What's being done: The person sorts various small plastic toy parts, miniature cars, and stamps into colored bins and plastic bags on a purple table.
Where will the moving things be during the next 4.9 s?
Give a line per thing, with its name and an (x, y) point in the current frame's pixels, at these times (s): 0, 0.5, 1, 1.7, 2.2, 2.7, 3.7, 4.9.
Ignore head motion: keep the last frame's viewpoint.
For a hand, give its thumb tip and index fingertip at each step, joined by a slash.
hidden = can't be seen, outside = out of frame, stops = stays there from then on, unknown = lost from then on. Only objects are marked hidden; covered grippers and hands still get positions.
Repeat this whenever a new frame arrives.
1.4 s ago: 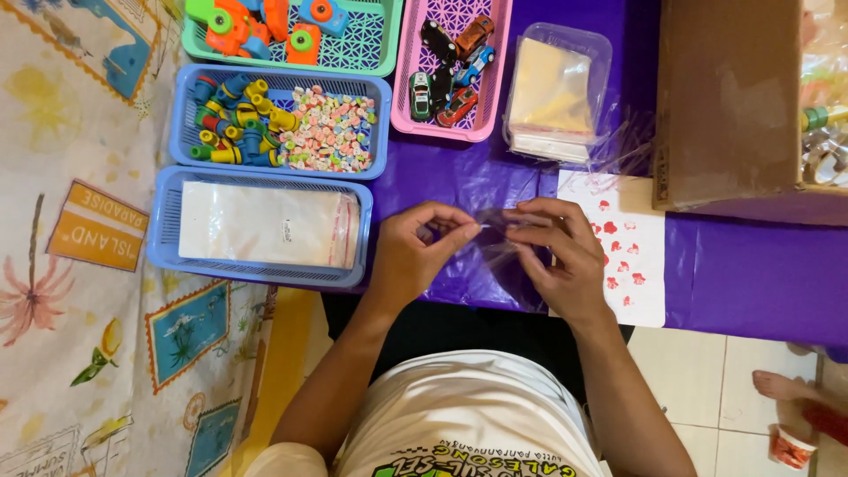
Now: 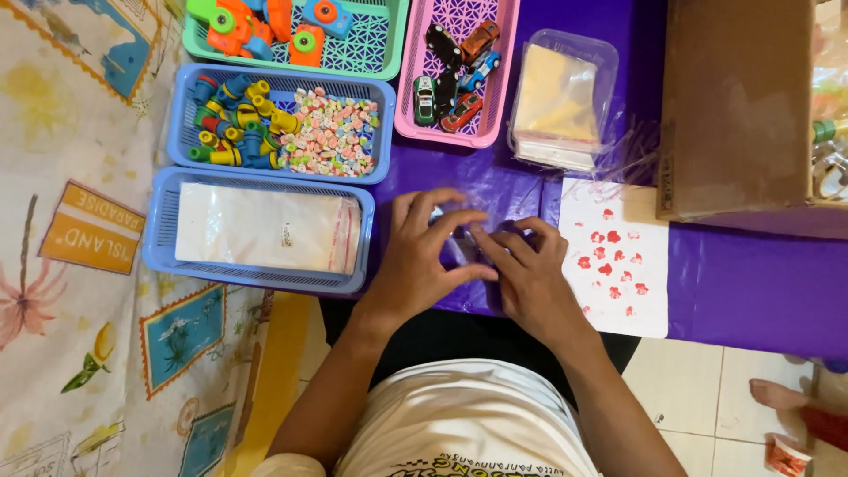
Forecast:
small clear plastic bag: (464, 232) (465, 245) (454, 245) (444, 212) (440, 226) (440, 207) stops
black toy car with blue and green sides: (445, 91) (445, 91) (445, 91) (445, 91) (445, 91) (443, 100) (490, 235) (504, 284)
left hand: (497, 270)/(481, 214) (472, 275)/(483, 207) (475, 292)/(476, 202) (457, 266)/(454, 209) (450, 250)/(458, 228) (447, 246)/(455, 206) (486, 255)/(481, 213) (495, 300)/(496, 270)
right hand: (503, 264)/(474, 233) (512, 271)/(478, 250) (520, 253)/(486, 255) (526, 248)/(493, 239) (506, 245)/(486, 251) (444, 119)/(437, 86) (518, 230)/(513, 217) (511, 285)/(519, 269)

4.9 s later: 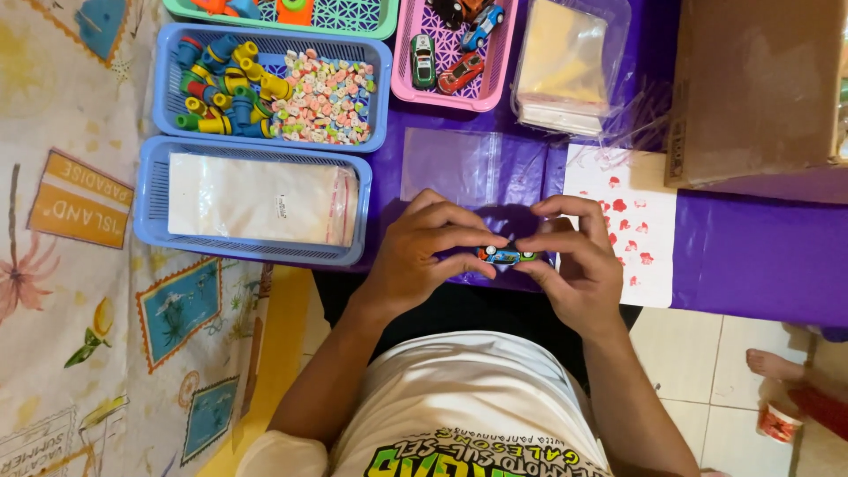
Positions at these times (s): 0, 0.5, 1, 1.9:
left hand: (498, 270)/(499, 240) (494, 279)/(497, 246) (500, 285)/(496, 254) (500, 279)/(467, 189)
right hand: (514, 256)/(523, 239) (511, 267)/(535, 231) (517, 264)/(538, 250) (518, 265)/(537, 247)

